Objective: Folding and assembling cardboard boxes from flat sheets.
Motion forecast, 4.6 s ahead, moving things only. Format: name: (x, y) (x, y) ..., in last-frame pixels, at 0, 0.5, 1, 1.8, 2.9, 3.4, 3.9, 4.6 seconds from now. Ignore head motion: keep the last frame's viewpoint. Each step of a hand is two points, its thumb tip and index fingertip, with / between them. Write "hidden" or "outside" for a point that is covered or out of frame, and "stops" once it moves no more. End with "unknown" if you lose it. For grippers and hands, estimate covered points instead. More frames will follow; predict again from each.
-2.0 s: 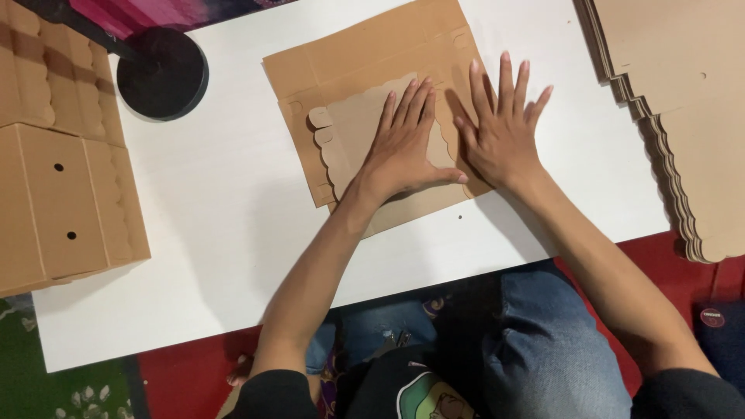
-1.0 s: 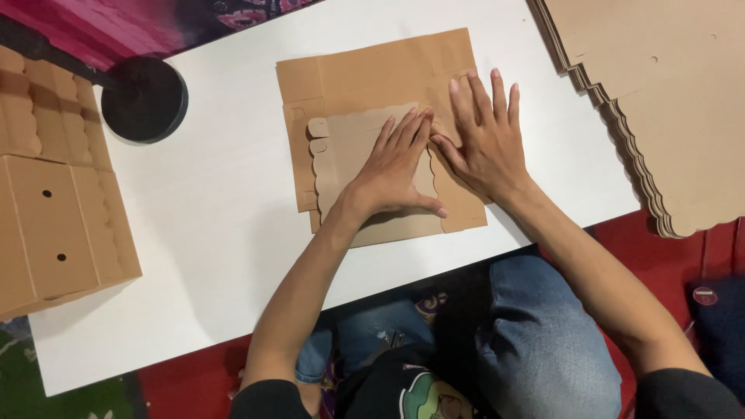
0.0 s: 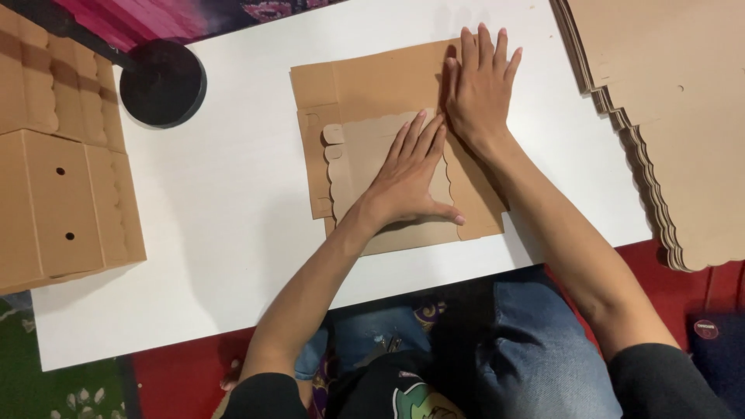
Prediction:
flat brown cardboard box blank with folded scalloped flap: (396, 147) (395, 147) (379, 139) (380, 143) (392, 140) (399, 142) (388, 143) (393, 134)
left hand: (469, 225)/(444, 130) (464, 218)/(438, 125) (463, 197)/(419, 110) (459, 192)/(417, 111) (456, 170)/(422, 104) (450, 162)/(428, 115) (443, 159)/(427, 116) (439, 149)/(418, 102)
right hand: (449, 65)/(464, 35) (457, 146)/(463, 105) (438, 109)/(440, 69) (457, 150)/(458, 109) (457, 133)/(458, 89) (435, 91)/(437, 46) (473, 171)/(470, 127) (412, 56)/(418, 24)

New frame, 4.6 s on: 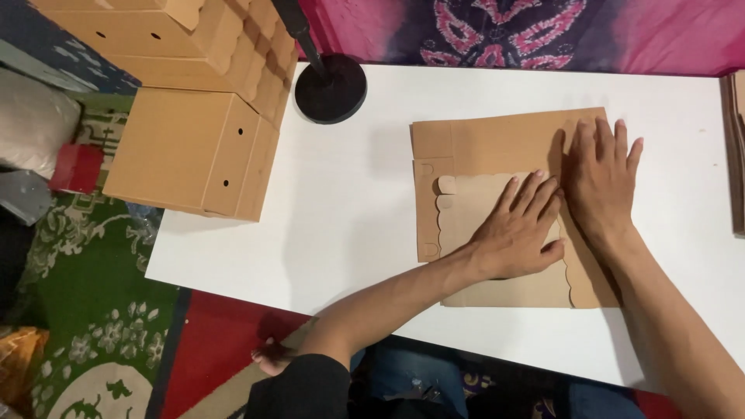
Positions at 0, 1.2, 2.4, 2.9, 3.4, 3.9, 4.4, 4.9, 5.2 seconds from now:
left hand: (560, 242)/(555, 191) (556, 248)/(547, 200) (561, 254)/(549, 209) (560, 262)/(556, 213) (563, 265)/(564, 213) (563, 266)/(564, 211) (564, 271)/(562, 215) stops
right hand: (565, 149)/(587, 125) (567, 147)/(583, 125) (567, 185)/(581, 152) (568, 166)/(582, 135) (576, 182)/(600, 151) (570, 262)/(592, 225) (587, 156)/(603, 144) (582, 261)/(597, 227) (581, 258)/(598, 221)

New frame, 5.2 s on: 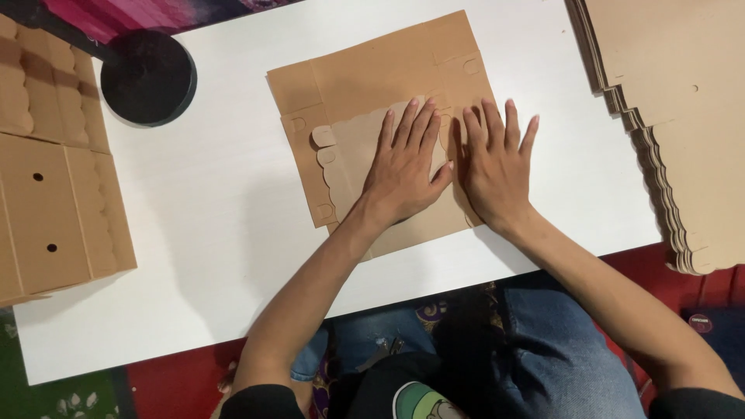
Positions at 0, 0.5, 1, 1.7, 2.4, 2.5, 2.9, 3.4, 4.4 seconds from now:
right hand: (467, 146)/(465, 106) (456, 122)/(466, 88) (461, 161)/(461, 111) (459, 176)/(468, 137) (446, 106)/(457, 65) (462, 144)/(466, 100) (469, 153)/(469, 103) (424, 41)/outside (454, 45)/(470, 21)

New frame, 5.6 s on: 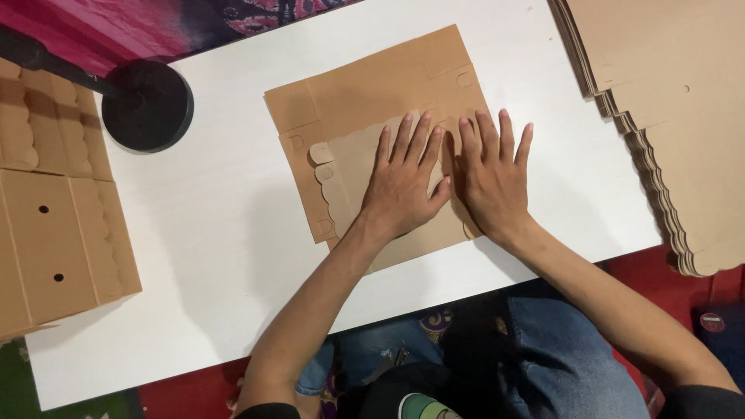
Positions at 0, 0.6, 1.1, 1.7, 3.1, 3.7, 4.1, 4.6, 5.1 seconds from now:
right hand: (459, 156)/(461, 115) (445, 114)/(447, 68) (454, 156)/(452, 112) (457, 176)/(466, 133) (460, 196)/(449, 151) (428, 74)/(423, 30) (460, 181)/(453, 140) (419, 61)/(426, 20) (446, 157)/(454, 113)

